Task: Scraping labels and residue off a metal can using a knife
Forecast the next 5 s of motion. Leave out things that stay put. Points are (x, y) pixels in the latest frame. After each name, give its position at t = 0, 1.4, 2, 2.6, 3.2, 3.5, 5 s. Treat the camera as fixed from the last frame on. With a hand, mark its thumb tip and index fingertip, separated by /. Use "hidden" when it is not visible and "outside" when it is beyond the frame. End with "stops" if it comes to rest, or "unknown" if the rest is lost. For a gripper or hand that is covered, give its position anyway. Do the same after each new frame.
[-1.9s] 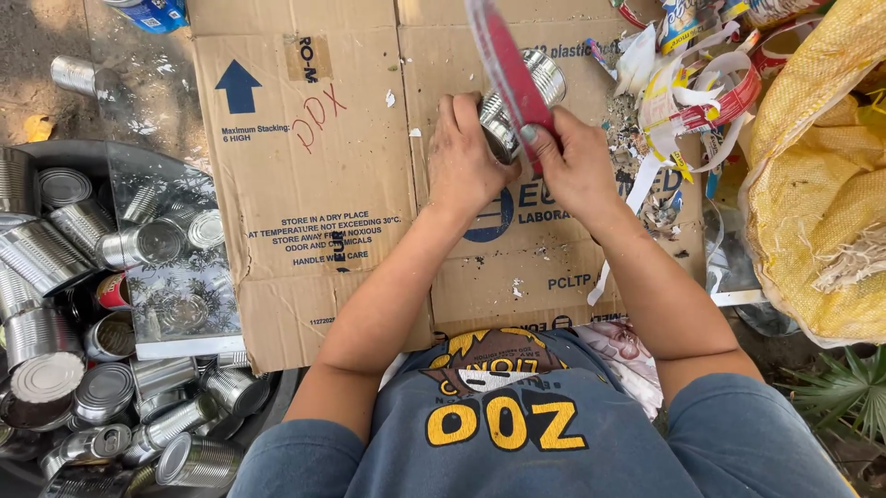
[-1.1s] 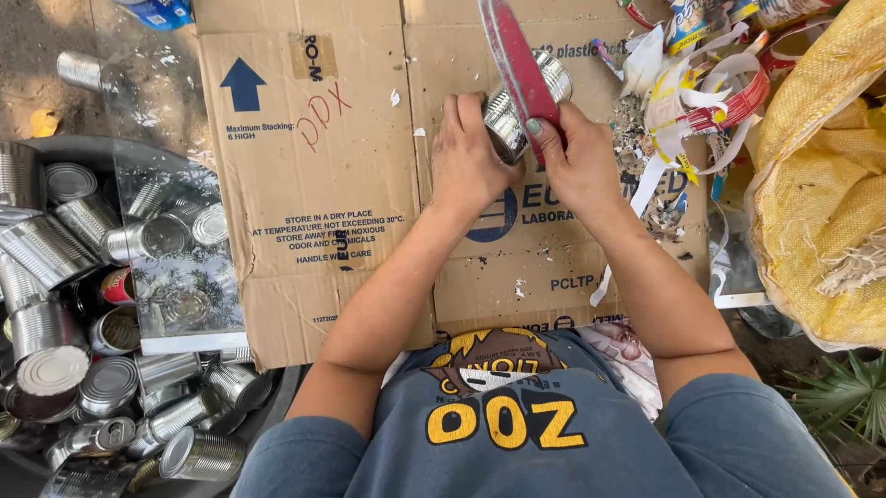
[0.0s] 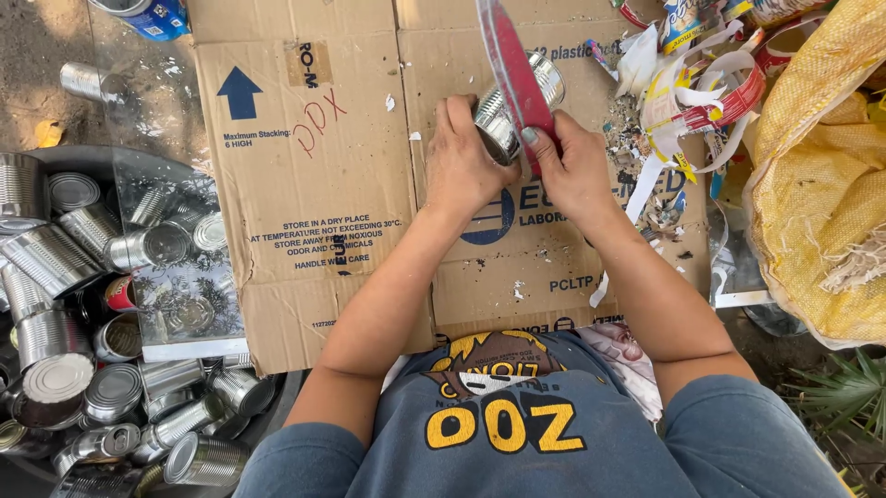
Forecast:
bare ribbed metal can: (521, 104) (510, 101) (508, 96) (506, 95) (508, 95) (501, 99) (526, 122)
red knife: (522, 89) hidden (571, 122) stops
left hand: (513, 163)/(471, 104) (522, 156)/(463, 102) (491, 157)/(458, 104) (486, 151)/(458, 109) (490, 158)/(462, 110) (507, 159)/(458, 107) (509, 130)/(496, 98)
right hand: (534, 137)/(534, 137) (589, 129)/(598, 98) (486, 144)/(479, 125) (486, 147)/(487, 137) (483, 143)/(480, 118) (508, 134)/(515, 131) (560, 79)/(560, 60)

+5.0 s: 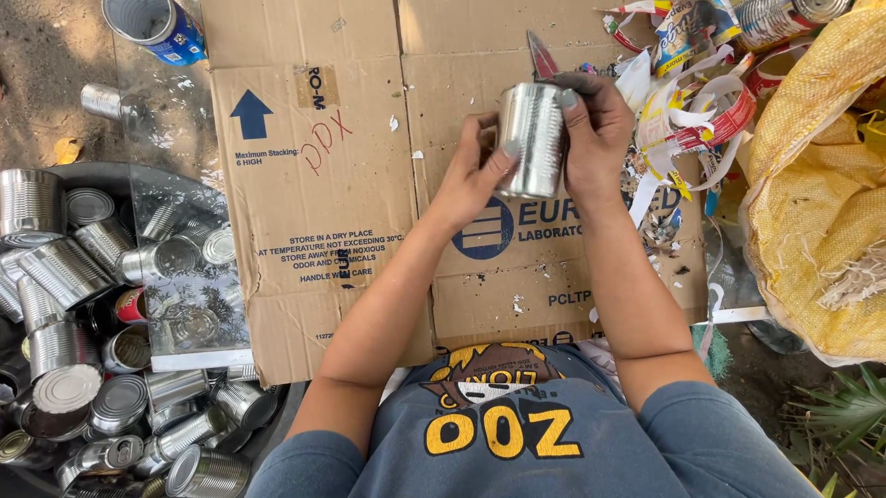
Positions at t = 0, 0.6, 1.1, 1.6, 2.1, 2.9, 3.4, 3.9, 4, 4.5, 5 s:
bare ribbed metal can: (530, 140) (488, 137) (492, 140) (493, 148) (493, 146) (496, 152) (499, 156) (494, 144) (493, 146) (489, 161) (488, 160)
red knife: (570, 127) (572, 138) (587, 110) (537, 82) (536, 91) (534, 107) (541, 92) (575, 94) (575, 110) (581, 123) (581, 123)
left hand: (514, 146)/(502, 117) (468, 116)/(483, 116) (478, 108)/(496, 119) (476, 117)/(497, 128) (474, 113)/(498, 127) (475, 117)/(499, 136) (481, 120)/(504, 136) (467, 113)/(494, 127) (465, 111)/(492, 123) (467, 116)/(492, 127) (458, 110)/(490, 136)
right hand: (563, 100)/(563, 82) (566, 156)/(584, 127) (592, 107)/(583, 112) (534, 85)/(545, 79) (540, 95)/(546, 93) (540, 111)/(543, 106) (540, 94)/(551, 90) (595, 97)/(593, 105) (589, 107)/(588, 101) (490, 117)/(496, 82) (534, 106)/(513, 85)

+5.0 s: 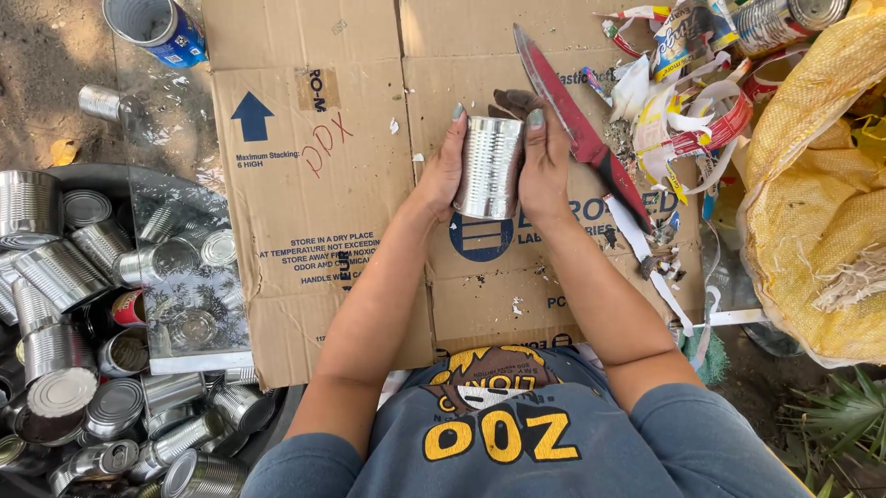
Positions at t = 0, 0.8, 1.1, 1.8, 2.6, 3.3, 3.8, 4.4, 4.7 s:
bare ribbed metal can: (489, 167) (494, 163) (497, 166) (499, 167) (497, 171) (499, 167) (491, 157) (501, 149) (500, 150)
red knife: (580, 131) (589, 103) (551, 90) (537, 94) (525, 100) (522, 98) (572, 101) (582, 123) (582, 123)
left hand: (459, 118)/(490, 143) (472, 115)/(502, 132) (482, 125)/(505, 142) (486, 127)/(507, 149) (484, 127)/(506, 141) (487, 122)/(505, 147) (470, 113)/(496, 127) (479, 131)/(495, 94) (467, 119)/(494, 96)
right hand: (535, 115)/(513, 94) (586, 130)/(602, 116) (562, 120)/(566, 93) (553, 121)/(554, 91) (554, 131)/(549, 94) (537, 121)/(540, 94) (587, 126)/(578, 112) (538, 107)/(513, 102) (515, 116)/(520, 82)

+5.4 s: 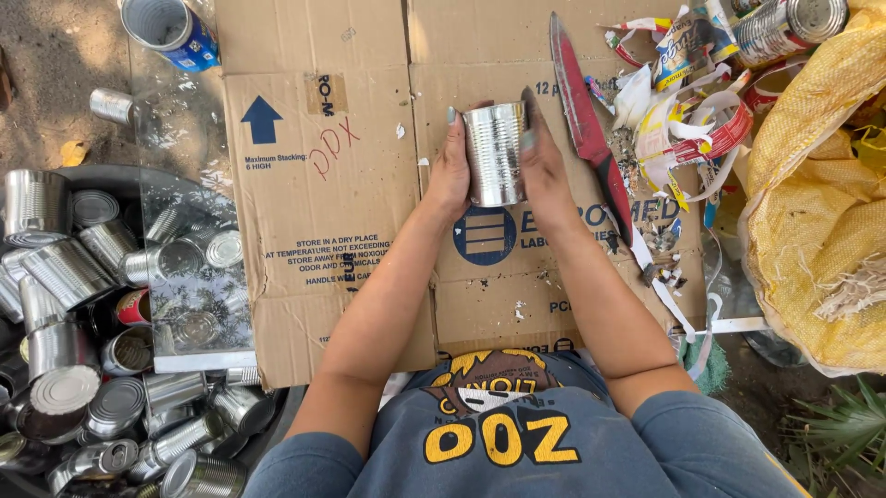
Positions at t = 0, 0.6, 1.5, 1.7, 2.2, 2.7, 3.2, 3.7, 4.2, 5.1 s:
bare ribbed metal can: (496, 154) (496, 150) (504, 125) (506, 131) (516, 138) (516, 141) (512, 141) (513, 131) (512, 132) (505, 133)
red knife: (587, 130) (587, 130) (593, 115) (548, 116) (520, 125) (524, 124) (531, 111) (525, 106) (520, 109) (538, 104)
left hand: (455, 112)/(492, 99) (454, 111)/(491, 94) (475, 119)/(500, 123) (479, 128)/(498, 122) (491, 139)/(497, 109) (496, 133)/(501, 113) (491, 126)/(495, 109) (487, 128)/(494, 106) (486, 130)/(493, 105) (479, 122)/(487, 110)
right hand: (529, 134)/(529, 91) (544, 154)/(532, 127) (597, 144)/(589, 143) (562, 148)/(563, 110) (493, 193)/(509, 124) (501, 172)/(513, 126) (496, 173)/(523, 108) (490, 176)/(522, 111) (495, 171)/(512, 109) (493, 181)/(532, 106)

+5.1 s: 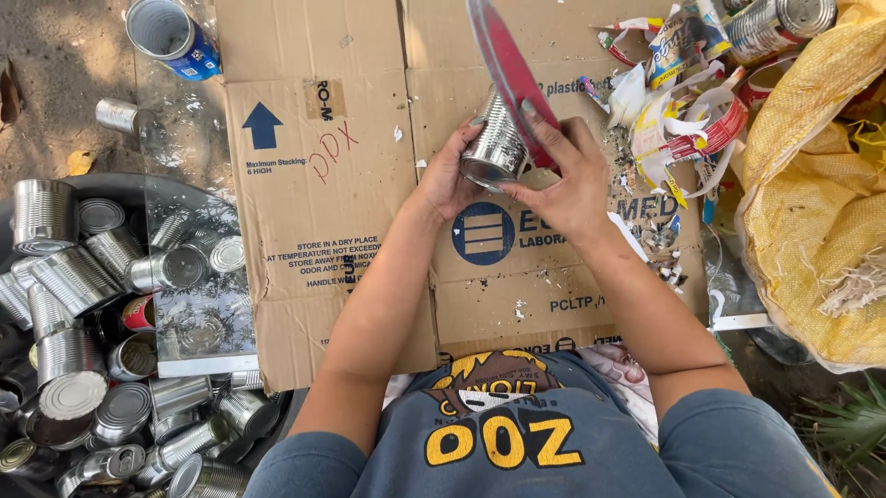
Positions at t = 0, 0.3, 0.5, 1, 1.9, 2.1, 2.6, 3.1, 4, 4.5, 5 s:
red knife: (530, 108) (516, 121) (525, 112) (527, 115) (525, 112) (520, 115) (528, 108) (504, 130) (524, 114) (524, 116) (502, 131)
right hand: (488, 184)/(525, 110) (498, 170)/(513, 133) (497, 167)/(523, 117) (494, 170)/(523, 115) (495, 170)/(518, 117) (493, 169)/(511, 122) (489, 185)/(526, 95) (493, 182)/(505, 137) (500, 176)/(521, 122) (507, 180)/(516, 124) (493, 179)/(501, 140)

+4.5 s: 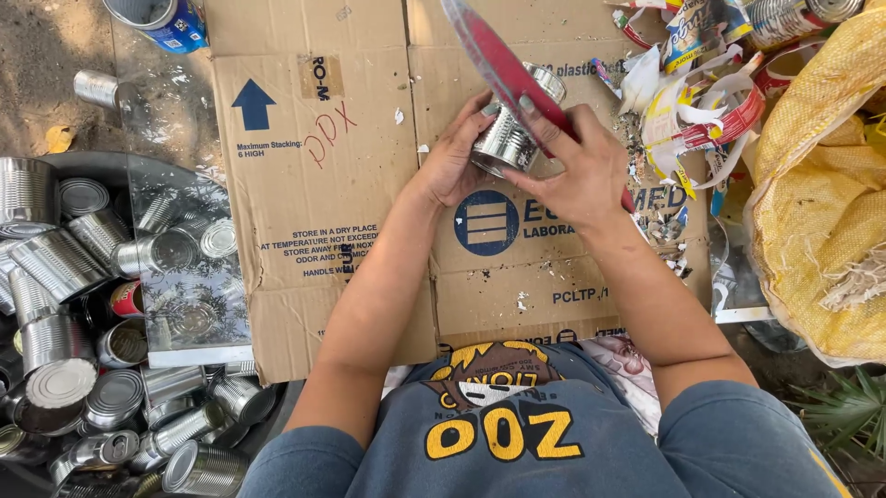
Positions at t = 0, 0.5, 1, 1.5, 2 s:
bare ribbed metal can: (518, 120) (512, 114) (497, 104) (507, 114) (507, 115)
red knife: (533, 102) (509, 117) (606, 91) (625, 113) (625, 113)
left hand: (488, 117)/(498, 92) (473, 113)/(488, 100) (485, 129)/(478, 78) (487, 120)/(470, 66) (489, 132)/(465, 66)
right hand: (512, 169)/(524, 111) (498, 168)/(508, 127) (616, 125)/(624, 72) (559, 76)/(535, 46) (571, 60)/(531, 44)

